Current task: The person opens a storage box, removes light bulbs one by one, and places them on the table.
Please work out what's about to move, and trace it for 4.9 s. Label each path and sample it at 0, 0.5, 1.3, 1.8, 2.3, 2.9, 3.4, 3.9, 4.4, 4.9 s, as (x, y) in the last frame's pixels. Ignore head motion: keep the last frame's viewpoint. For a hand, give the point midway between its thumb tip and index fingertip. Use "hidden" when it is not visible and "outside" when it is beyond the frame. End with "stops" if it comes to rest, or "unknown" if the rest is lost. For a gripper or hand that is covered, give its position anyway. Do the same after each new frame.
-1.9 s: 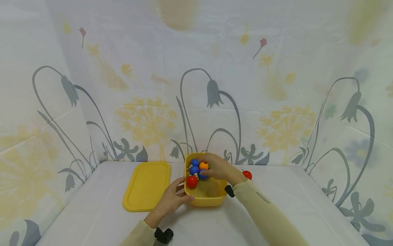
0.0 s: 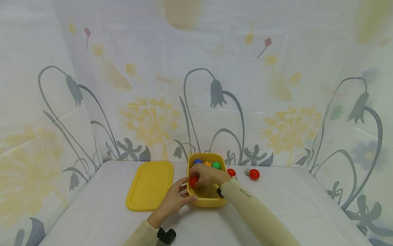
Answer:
red light bulb: (193, 181) (196, 176) (222, 165) (242, 168) (245, 175) (244, 177) stops
right hand: (194, 182) (195, 178) (221, 166) (240, 169) (244, 176) (244, 178) (243, 177) (241, 173) (226, 166) (212, 169)

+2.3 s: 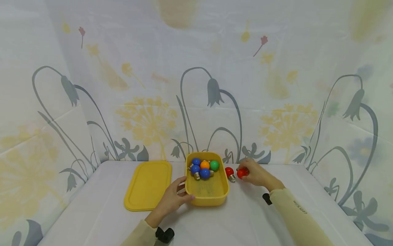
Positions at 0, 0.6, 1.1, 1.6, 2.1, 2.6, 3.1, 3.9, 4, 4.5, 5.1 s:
blue light bulb: (205, 174) (205, 174) (205, 174) (205, 174) (205, 174) (205, 174) (205, 174) (207, 177) (208, 177) (208, 176) (217, 171)
right hand: (242, 174) (242, 176) (241, 175) (239, 171) (224, 165) (210, 168) (206, 174) (206, 179) (207, 179) (207, 178) (216, 172)

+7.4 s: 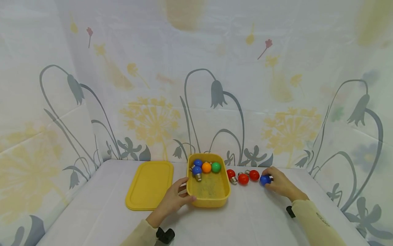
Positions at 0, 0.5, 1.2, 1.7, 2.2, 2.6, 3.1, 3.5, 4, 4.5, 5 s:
right hand: (264, 180) (263, 180) (263, 178) (253, 169) (233, 163) (220, 161) (205, 161) (199, 163) (197, 169) (196, 174) (196, 175)

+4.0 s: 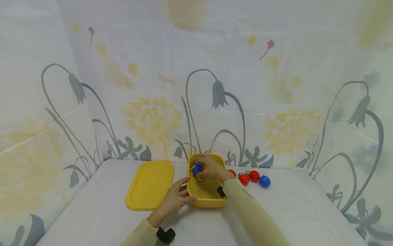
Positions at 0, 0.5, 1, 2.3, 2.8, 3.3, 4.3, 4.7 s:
blue light bulb: (196, 171) (197, 171) (198, 173) (199, 164) (209, 162) (229, 167) (238, 186) (239, 187)
right hand: (198, 170) (196, 174) (196, 175) (201, 165) (210, 162) (228, 168) (237, 185) (237, 186)

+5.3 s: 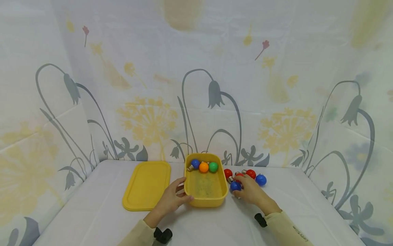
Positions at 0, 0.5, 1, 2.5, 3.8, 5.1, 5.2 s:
right hand: (234, 184) (234, 176) (223, 165) (200, 162) (199, 174) (206, 167) (209, 168)

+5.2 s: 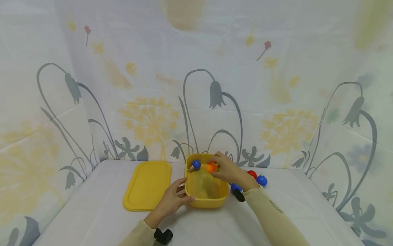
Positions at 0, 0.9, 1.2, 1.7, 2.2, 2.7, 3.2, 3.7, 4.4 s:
orange light bulb: (212, 167) (245, 183) (248, 189) (249, 193) stops
right hand: (210, 168) (244, 184) (248, 190) (250, 193) (248, 193) (246, 192) (248, 188) (238, 177) (213, 165)

